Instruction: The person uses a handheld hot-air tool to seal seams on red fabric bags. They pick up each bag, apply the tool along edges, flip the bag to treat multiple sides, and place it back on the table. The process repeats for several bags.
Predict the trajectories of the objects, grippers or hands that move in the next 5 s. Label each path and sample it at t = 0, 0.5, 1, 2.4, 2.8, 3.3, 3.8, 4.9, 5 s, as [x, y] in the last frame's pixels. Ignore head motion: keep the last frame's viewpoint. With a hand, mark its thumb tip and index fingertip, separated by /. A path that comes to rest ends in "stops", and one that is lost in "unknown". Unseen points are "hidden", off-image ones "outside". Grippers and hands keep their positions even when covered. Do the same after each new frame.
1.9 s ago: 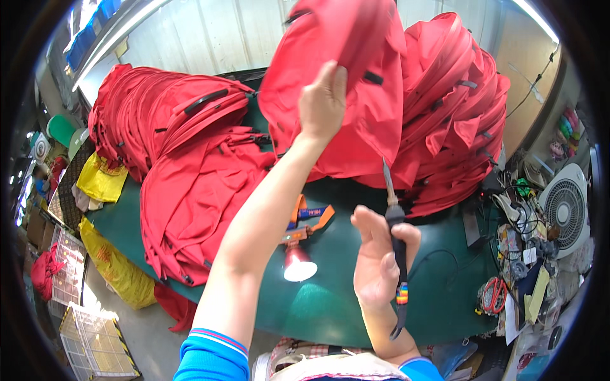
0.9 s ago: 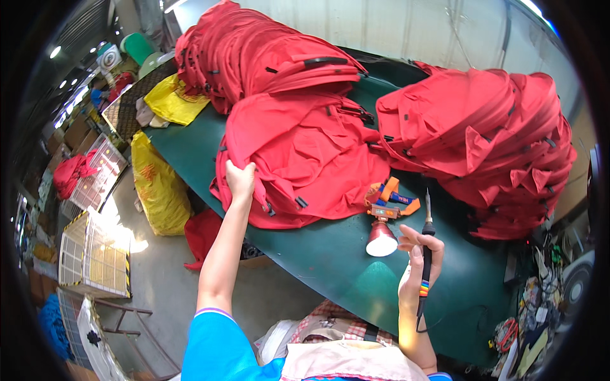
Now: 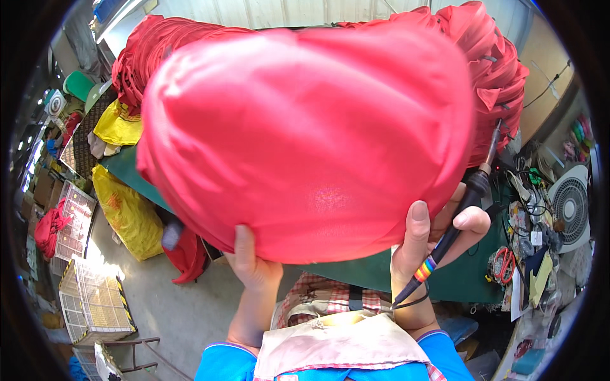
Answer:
black soldering iron with rainbow band: [467, 202] [371, 145] [383, 271] [384, 229] [375, 274] [431, 219] [313, 65] [424, 155] [439, 203]
red fabric canopy bag with bear print: [310, 143] [326, 151] [318, 154] [327, 179] [322, 171] [303, 170] [220, 203] [293, 179] [296, 170]
left hand: [255, 231]/[239, 204] [343, 220]/[335, 198] [337, 212]/[331, 202] [319, 215]/[300, 192] [334, 205]/[314, 186] [339, 213]/[321, 198] [258, 278]/[235, 246] [326, 227]/[319, 204] [326, 227]/[321, 206]
right hand: [410, 197]/[443, 211] [347, 147]/[363, 146] [373, 259]/[369, 242] [371, 217]/[389, 205] [364, 270]/[357, 256] [417, 205]/[396, 209] [306, 75]/[294, 53] [398, 162]/[411, 152] [410, 208]/[428, 186]

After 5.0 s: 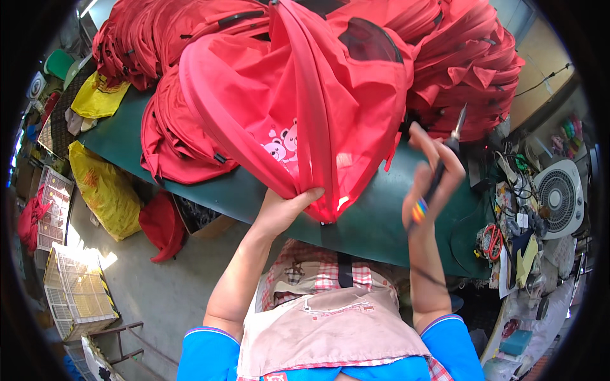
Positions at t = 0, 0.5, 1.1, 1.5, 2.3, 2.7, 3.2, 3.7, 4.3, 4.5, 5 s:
black soldering iron with rainbow band: [443, 164] [368, 248] [403, 163] [436, 183] [361, 240] [381, 217] [330, 90] [450, 103] [451, 116] [422, 107] [408, 140]
red fabric canopy bag with bear print: [305, 105] [306, 112] [308, 112] [304, 113] [316, 105] [308, 109] [279, 49] [390, 21] [361, 20] stops
red fabric canopy bag with bear print: [181, 133] [181, 133] [181, 133] [181, 133] [181, 133] [181, 133] [181, 133] [181, 133] [181, 133] [181, 133] [222, 102]
left hand: [320, 188]/[313, 166] [324, 183]/[318, 170] [330, 189]/[325, 175] [308, 174]/[307, 169] [323, 158]/[318, 164] [317, 166]/[313, 171] [259, 123]/[259, 113] [420, 33]/[418, 38] [197, 74]/[156, 53] unknown
right hand: [413, 166]/[432, 146] [356, 240]/[344, 228] [358, 176]/[362, 170] [419, 187]/[423, 161] [347, 229]/[336, 220] [369, 215]/[357, 217] [319, 104]/[324, 80] [443, 116]/[442, 107] [449, 129]/[444, 110] [420, 115]/[415, 103] [397, 145]/[394, 136]

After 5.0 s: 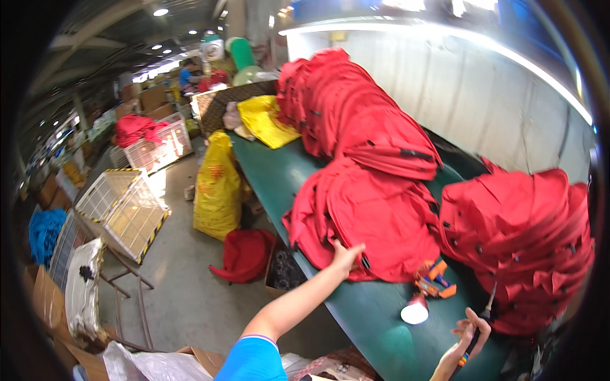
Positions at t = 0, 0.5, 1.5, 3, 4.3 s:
black soldering iron with rainbow band: [480, 326] [443, 307] [476, 316] [450, 356] [417, 373]
red fabric canopy bag with bear print: [376, 224] [392, 235] [413, 251] [404, 248] [417, 267]
left hand: [363, 246]/[344, 240] [384, 324]/[370, 307] [399, 311]/[400, 296] [413, 326]/[411, 312] [419, 315]/[411, 293]
right hand: [472, 327]/[474, 320] [431, 306]/[437, 301] [462, 305]/[468, 314] [449, 348]/[436, 351] [412, 364]/[416, 354]

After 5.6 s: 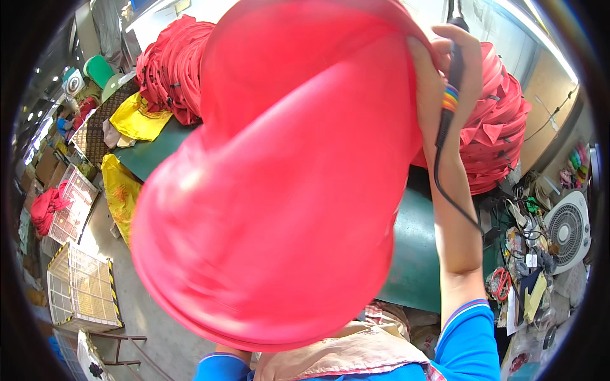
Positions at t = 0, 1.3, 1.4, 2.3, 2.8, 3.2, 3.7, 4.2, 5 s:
black soldering iron with rainbow band: [456, 62] [439, 98] [409, 90] [435, 148] [404, 155] [442, 182] [395, 308] [429, 287] [395, 300]
red fabric canopy bag with bear print: [286, 181] [353, 121] [337, 152] [350, 183] [347, 185] [350, 186] [354, 198] [352, 199] [370, 195]
left hand: [217, 218]/[200, 208] [419, 207]/[420, 189] [408, 208]/[411, 189] [303, 226]/[299, 208] [337, 238]/[331, 214] [355, 247]/[347, 226] [361, 249]/[355, 233] [363, 251]/[359, 236] [363, 229]/[357, 221]
right hand: [408, 44]/[429, 34] [407, 74]/[415, 58] [389, 72]/[395, 56] [407, 145]/[423, 144] [374, 156]/[390, 145] [425, 184]/[432, 176] [384, 300]/[381, 288] [411, 276]/[401, 282] [389, 298]/[386, 281]

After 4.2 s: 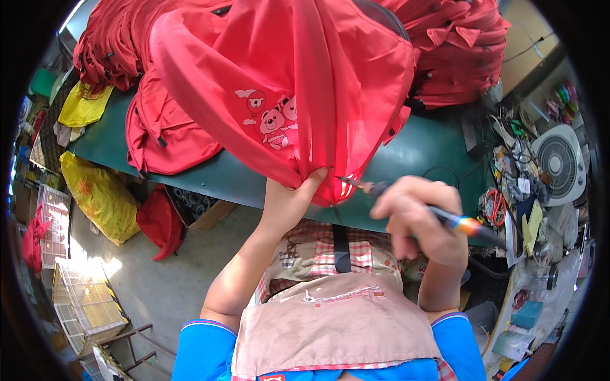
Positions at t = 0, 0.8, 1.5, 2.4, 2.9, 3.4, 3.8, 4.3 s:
black soldering iron with rainbow band: [419, 207] [374, 230] [459, 133] [448, 91] [312, 117] [273, 123] [305, 91] [435, 87]
red fabric canopy bag with bear print: [286, 95] [316, 85] [297, 77] outside outside stops
red fabric canopy bag with bear print: [167, 133] [167, 133] [167, 133] [167, 133] [190, 106] [158, 72] [222, 41] outside
red headlamp with orange strap: [316, 130] [316, 130] [316, 130] [316, 130] [300, 119] [261, 128] hidden hidden
left hand: [323, 169]/[315, 151] [316, 139]/[308, 131] [314, 144]/[303, 139] [395, 15]/[386, 13] [156, 126]/[150, 131] [123, 129]/[141, 125] [293, 162]/[269, 148] [211, 140]/[172, 126]
right hand: [390, 193]/[377, 202] [366, 227]/[356, 204] [459, 134]/[441, 127] [453, 100]/[442, 90] [298, 131]/[302, 114] [253, 136]/[258, 122] [269, 102]/[290, 89] [385, 55]/[424, 73]

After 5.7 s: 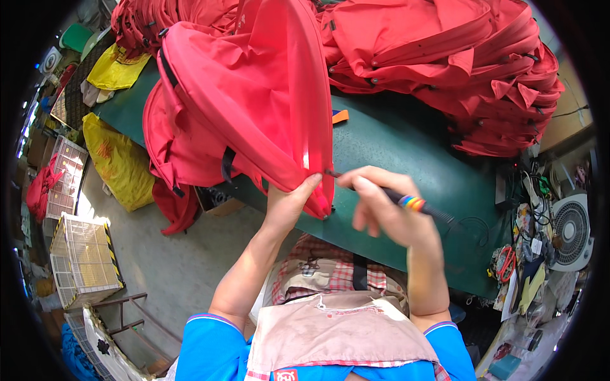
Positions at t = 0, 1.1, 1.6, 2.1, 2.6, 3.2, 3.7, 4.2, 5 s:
black soldering iron with rainbow band: [383, 192] [394, 221] [371, 233] [379, 203] [246, 2] [381, 6] [395, 108] [350, 264] [346, 147]
red fabric canopy bag with bear print: [257, 100] [281, 109] [285, 107] [271, 113] [240, 144] [193, 105] [263, 107] [285, 117] [280, 107]
left hand: [319, 175]/[311, 159] [305, 165]/[277, 137] [319, 162]/[302, 146] [320, 165]/[306, 150] [284, 284]/[281, 236] [249, 158]/[265, 132] [304, 187]/[295, 155] [304, 182]/[297, 160] [310, 185]/[303, 165]
right hand: [367, 179]/[349, 184] [384, 215]/[383, 192] [347, 214]/[337, 206] [357, 192]/[342, 199] [252, 19]/outside [342, 2]/outside [371, 102]/[380, 91] [338, 252]/[324, 239] [319, 158]/[322, 142]

